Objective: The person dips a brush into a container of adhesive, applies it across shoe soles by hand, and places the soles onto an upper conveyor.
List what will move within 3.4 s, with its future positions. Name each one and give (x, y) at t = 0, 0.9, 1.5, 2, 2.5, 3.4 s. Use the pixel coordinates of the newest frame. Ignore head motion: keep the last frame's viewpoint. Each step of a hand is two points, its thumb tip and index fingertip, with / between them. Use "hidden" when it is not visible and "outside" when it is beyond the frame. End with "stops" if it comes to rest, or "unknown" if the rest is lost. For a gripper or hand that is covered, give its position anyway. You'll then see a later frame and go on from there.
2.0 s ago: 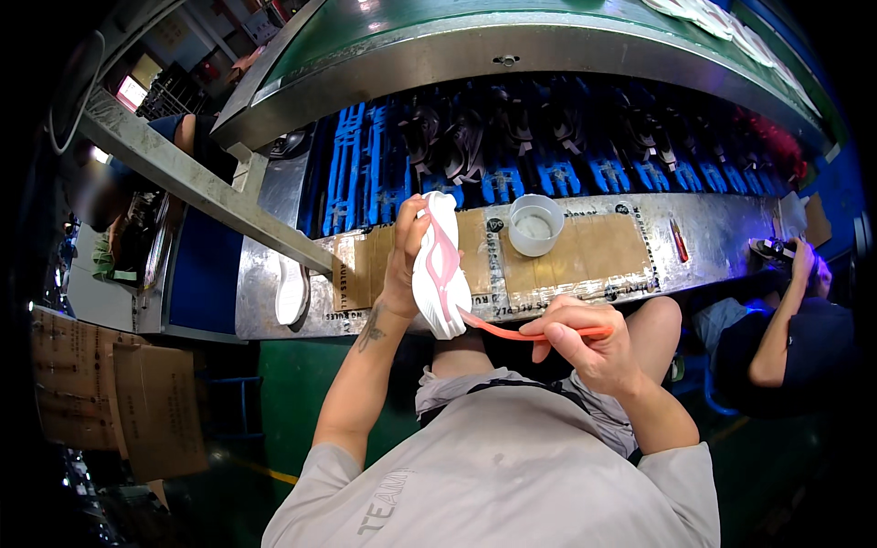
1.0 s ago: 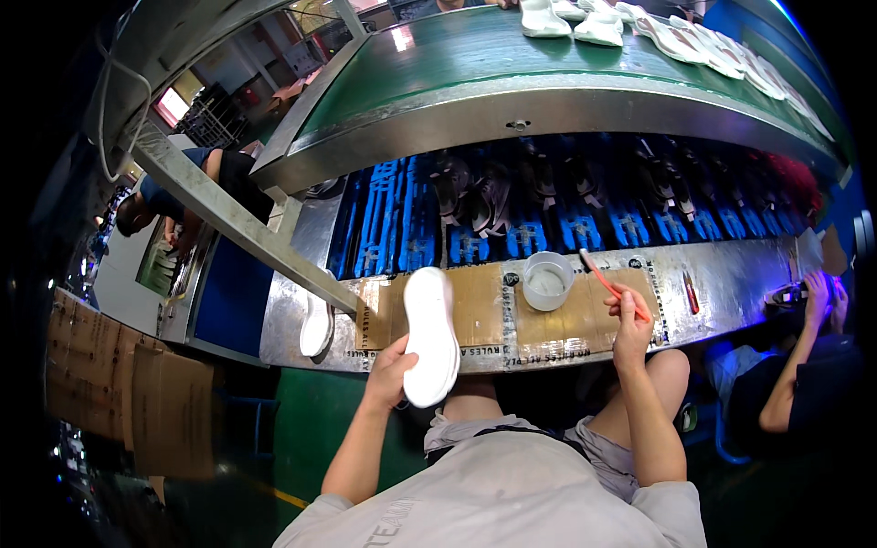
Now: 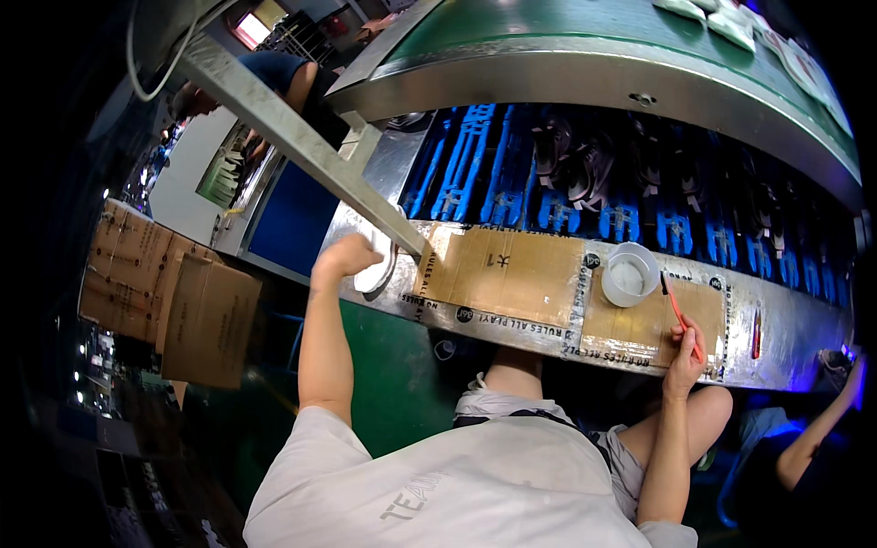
orange-handled glue brush: (681, 318) (661, 286) (655, 293) (591, 318) (603, 331) (590, 348)
white and pink shoe sole: (375, 263) (412, 316) (496, 300) (513, 291) (497, 304) (526, 291)
left hand: (380, 260)/(366, 258) (400, 325)/(422, 310) (477, 317)/(509, 296) (496, 331)/(538, 283) (552, 334)/(538, 254) (547, 275)/(531, 245)
right hand: (690, 330)/(684, 317) (670, 286)/(667, 282) (662, 294)/(662, 287) (605, 325)/(598, 311) (613, 333)/(604, 331) (618, 331)/(581, 334)

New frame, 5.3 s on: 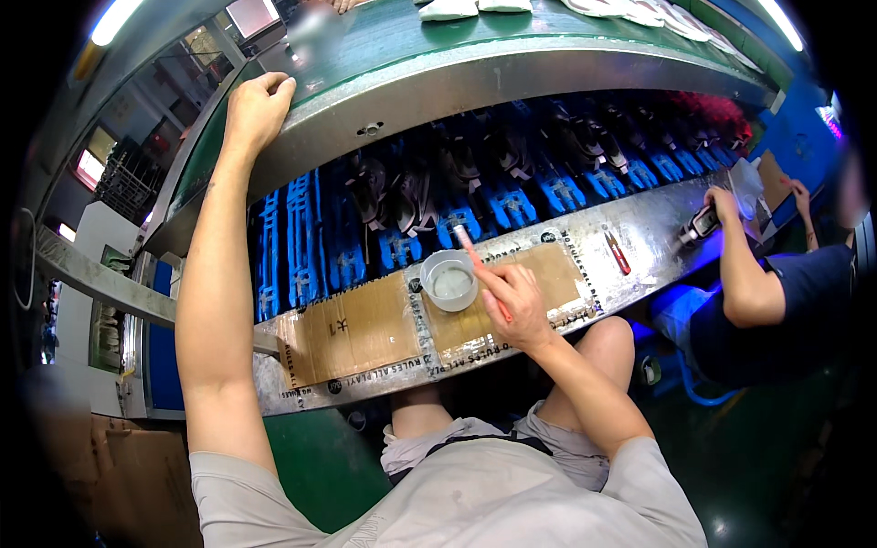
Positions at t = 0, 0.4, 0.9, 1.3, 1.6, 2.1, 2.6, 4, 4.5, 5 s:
orange-handled glue brush: (481, 271) (474, 282) (478, 293) stops
left hand: (290, 81)/(283, 80) (272, 72)/(267, 71) (266, 69)/(273, 63) (283, 73)/(281, 77) (297, 77)/(284, 71) (296, 68)/(285, 65) (343, 342)/(360, 341) (428, 498)/(415, 486) (429, 493)/(416, 482) (421, 486)/(415, 479)
right hand: (491, 294)/(485, 274) (485, 305)/(472, 270) (554, 303)/(545, 303) (570, 290)/(563, 287) (569, 357)/(566, 353) (519, 421)/(513, 421) (506, 427)/(504, 427) (504, 438)/(503, 431) (495, 428)/(499, 421) (491, 425)/(495, 418)

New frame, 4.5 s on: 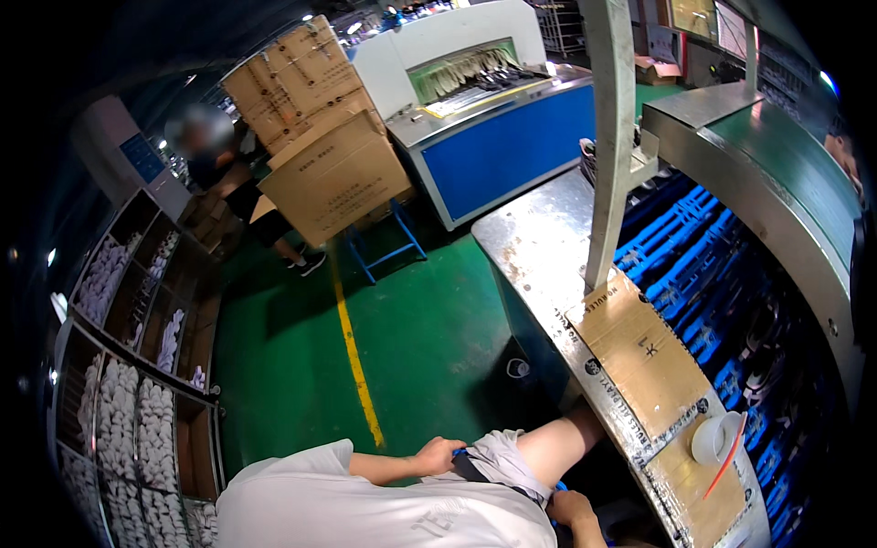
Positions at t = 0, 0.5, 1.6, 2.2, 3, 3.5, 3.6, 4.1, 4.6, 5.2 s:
right hand: (549, 507)/(554, 507) (553, 503)/(558, 503) (555, 494)/(559, 487) (566, 507)/(571, 507) (561, 489)/(567, 492) (554, 487)/(558, 491) (553, 488)/(557, 492) (552, 487)/(556, 488) (551, 493)/(557, 494) (549, 494)/(556, 495)

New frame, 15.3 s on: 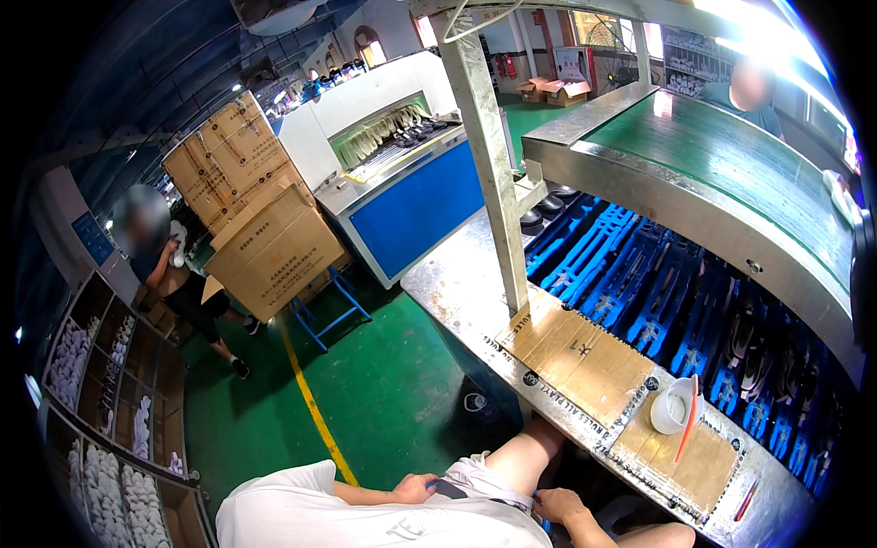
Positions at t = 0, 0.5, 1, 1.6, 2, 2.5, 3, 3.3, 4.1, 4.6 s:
orange-handled glue brush: (689, 419) (689, 419) (689, 419) (709, 429) (711, 421) (736, 445) (730, 444) (740, 447) (651, 370) (640, 353)
left hand: (435, 489)/(438, 478) (437, 487)/(440, 478) (429, 485)/(433, 476) (425, 482)/(429, 472) (431, 487)/(433, 477) (440, 473)/(436, 461) (489, 468)/(497, 448) (493, 458)/(499, 438) (512, 395)/(516, 388) (562, 385)/(549, 370)
right hand: (536, 506)/(540, 503) (536, 503)/(540, 500) (539, 502)/(547, 500) (683, 462)/(704, 430) (688, 433)/(695, 417) (728, 460)/(730, 448) (724, 452)/(727, 441) (730, 457)/(735, 444) (636, 383)/(647, 367) (624, 368)/(638, 350)

